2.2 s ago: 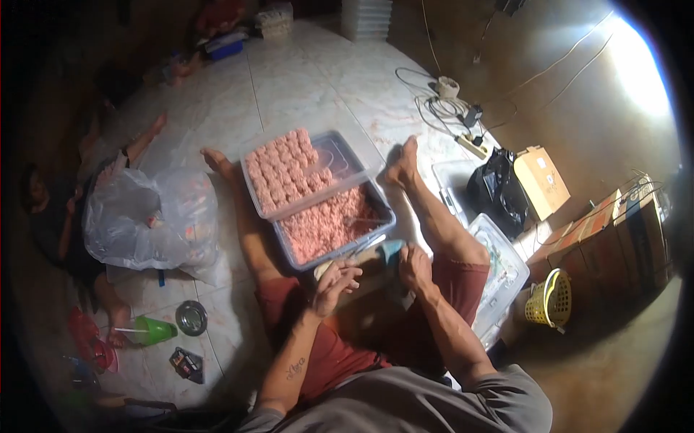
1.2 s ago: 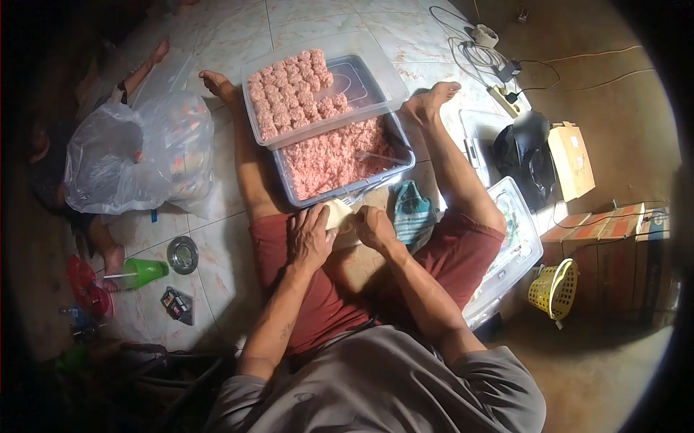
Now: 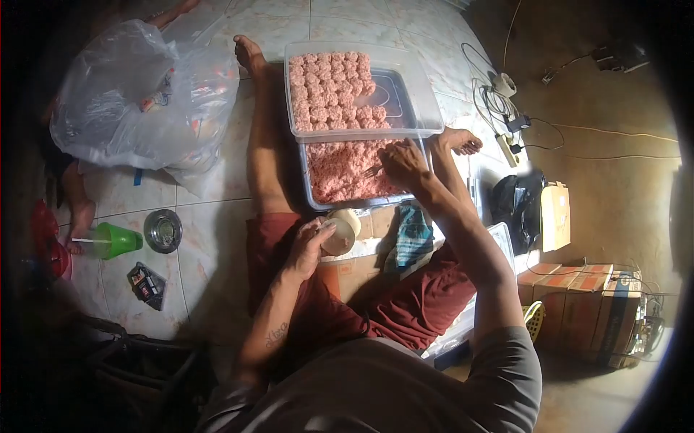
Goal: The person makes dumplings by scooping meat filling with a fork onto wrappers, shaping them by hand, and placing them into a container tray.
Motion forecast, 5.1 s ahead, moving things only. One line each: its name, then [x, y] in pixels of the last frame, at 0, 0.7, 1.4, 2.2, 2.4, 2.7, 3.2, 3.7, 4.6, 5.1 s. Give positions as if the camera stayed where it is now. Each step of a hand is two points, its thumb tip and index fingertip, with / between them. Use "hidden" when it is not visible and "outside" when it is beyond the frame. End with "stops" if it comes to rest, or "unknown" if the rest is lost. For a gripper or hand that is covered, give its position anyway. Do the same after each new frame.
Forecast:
metal fork: [376, 169] [385, 178] [345, 211] [344, 210] [336, 225] [346, 227] [360, 211] [364, 212] [356, 230] [353, 233]
dumpling wrapper: [337, 236] [340, 237] [340, 208] [334, 215] [342, 213] [334, 227] [371, 244] [337, 217] [350, 227] [351, 221]
left hand: [330, 226]/[337, 228] [319, 209]/[343, 215] [285, 182]/[338, 176] [284, 187]/[334, 181] [282, 192]/[332, 179] [284, 191]/[341, 191] [319, 194]/[350, 188] [344, 216]/[338, 205] [361, 236]/[347, 210] [360, 228]/[349, 206]
right hand: [389, 162]/[390, 162] [397, 181]/[397, 181] [376, 238]/[370, 219] [378, 238]/[362, 219] [359, 248]/[350, 234] [390, 248]/[371, 231] [362, 232]/[354, 227] [375, 230]/[363, 227] [375, 247]/[368, 240] [369, 247]/[362, 237]

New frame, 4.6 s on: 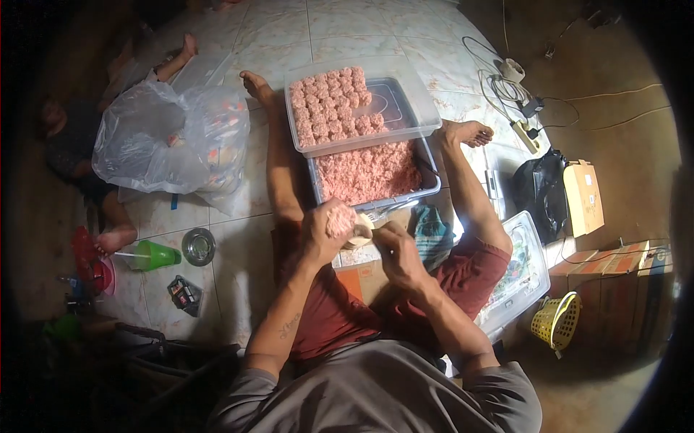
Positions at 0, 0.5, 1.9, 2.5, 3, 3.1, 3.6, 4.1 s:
metal fork: [365, 231] [363, 235] [367, 199] [356, 231] [361, 234] [364, 233] [363, 232] [392, 226]
left hand: [363, 234]/[347, 211] [361, 226]/[346, 206] [351, 237]/[337, 220] [356, 238]/[343, 230] stops
right hand: [376, 242]/[369, 237] [371, 244]/[364, 235] [376, 220]/[375, 224] [379, 238]/[375, 234] [388, 238]/[386, 238] [382, 243]/[379, 240] [381, 239]/[380, 236] [398, 235]/[397, 233]

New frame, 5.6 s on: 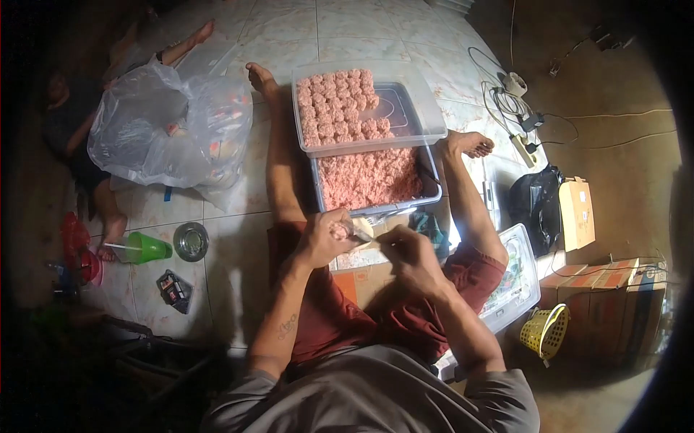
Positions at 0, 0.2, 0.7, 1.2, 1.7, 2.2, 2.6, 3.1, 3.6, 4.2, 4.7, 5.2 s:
metal fork: [363, 235] [395, 188] [403, 186] [403, 186] [395, 186] hidden hidden hidden [390, 177] [355, 216] [341, 187] [363, 221]
dumpling wrapper: [340, 231] [341, 208] [365, 111] [371, 102] stops
dumpling wrapper: hidden hidden [353, 229] [353, 229] [359, 229] [356, 230] [352, 235] [355, 246] [353, 225] [326, 208] [316, 241] [336, 233]
left hand: [361, 244]/[351, 232] [364, 222]/[347, 205] [320, 185]/[322, 188] [303, 191]/[308, 192] [358, 249]/[360, 232] [367, 243]/[353, 240] [360, 240]/[352, 232] [361, 239]/[357, 235] [320, 200]/[354, 205] [281, 195]/[329, 182] [283, 220]/[324, 220] [299, 202]/[349, 213]
right hand: [385, 246]/[385, 247] [407, 195]/[403, 189] [371, 108]/[375, 106] [372, 107]/[371, 97] [409, 174]/[412, 176] [404, 162]/[409, 168] [399, 174]/[401, 180] [392, 177]/[396, 182] [399, 179]/[396, 177] [379, 239]/[367, 216] [352, 184]/[353, 186] [388, 226]/[371, 221]

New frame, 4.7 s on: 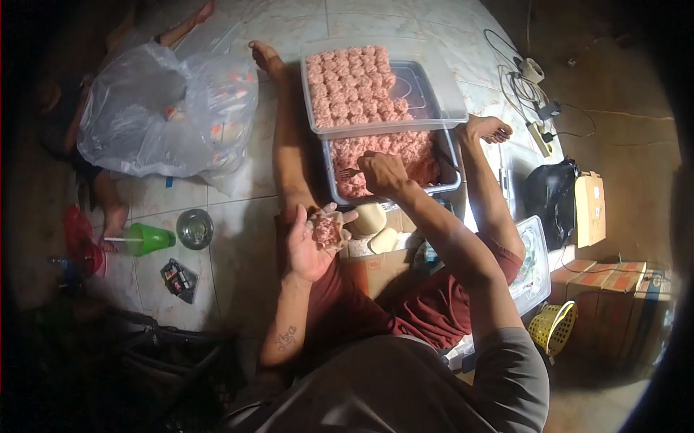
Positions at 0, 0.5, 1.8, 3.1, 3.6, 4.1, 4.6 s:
metal fork: [355, 171] [380, 211] [393, 210] [409, 222] [391, 226] [380, 246] [396, 235]
dumpling wrapper: [329, 231] [351, 223] [366, 244] [345, 213] [355, 221] [357, 231] [358, 225]
left hand: [293, 208]/[338, 209] [311, 189]/[365, 202] [369, 253]/[374, 229] [382, 226]/[363, 204] [386, 237]/[369, 211] [391, 245]/[370, 218] [377, 236]/[365, 221]
right hand: [367, 168]/[367, 170] [407, 217]/[388, 210] [380, 241]/[377, 227] [414, 243]/[405, 239] [402, 247]/[395, 244] [387, 259]/[377, 256] [419, 250]/[412, 241]

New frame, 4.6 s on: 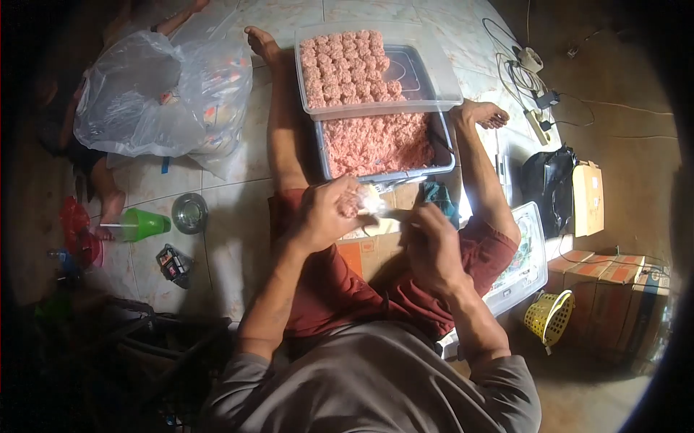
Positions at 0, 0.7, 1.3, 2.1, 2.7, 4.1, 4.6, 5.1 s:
metal fork: [386, 212] [368, 214] [394, 199] [396, 183] [386, 187] [367, 219] [397, 186] [423, 158]
dumpling wrapper: [348, 202] [344, 203] [325, 196] [320, 210] [346, 222] [353, 208] [373, 164] [392, 74]
left hand: [367, 214]/[355, 198] [368, 207]/[351, 200] [362, 217]/[348, 186] [356, 226]/[343, 185] [370, 254]/[366, 174] [364, 221]/[356, 206] [386, 181]/[376, 149] [357, 194]/[362, 188]
right hand: [410, 228]/[403, 218] [391, 231]/[390, 225] [405, 221]/[407, 221] [425, 186]/[424, 183] [400, 196]/[398, 189] [400, 229]/[395, 221] [383, 163]/[385, 136] [397, 63]/[400, 55]

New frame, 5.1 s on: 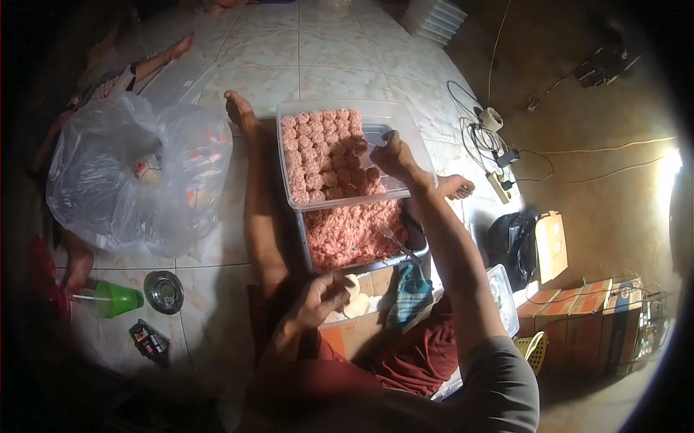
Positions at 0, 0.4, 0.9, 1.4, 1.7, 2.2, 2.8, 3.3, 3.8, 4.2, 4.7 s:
metal fork: [399, 244] [399, 244] [399, 244] hidden hidden hidden hidden hidden hidden [378, 232] [362, 233]
blue striped cloth: [411, 294] [411, 294] [415, 281] [405, 306] [439, 252] [403, 303] [388, 312] stops
left hand: [347, 292]/[350, 284] [344, 298]/[349, 288] [362, 292]/[370, 295] [427, 294]/[421, 265] [426, 329]/[416, 281] [402, 235]/[399, 222] [368, 312]/[371, 302] [372, 319]/[367, 320] [368, 305]/[364, 290] [372, 307]/[363, 296] [364, 315]/[355, 306]
right hand: [376, 148]/[379, 139] [398, 147]/[399, 136] [408, 291]/[411, 279] [419, 284]/[432, 262] [450, 229]/[466, 213] [407, 306]/[400, 298] [395, 231]/[395, 234] [378, 233]/[381, 234] [372, 238]/[375, 239] [395, 230]/[394, 231] [377, 236]/[375, 236]

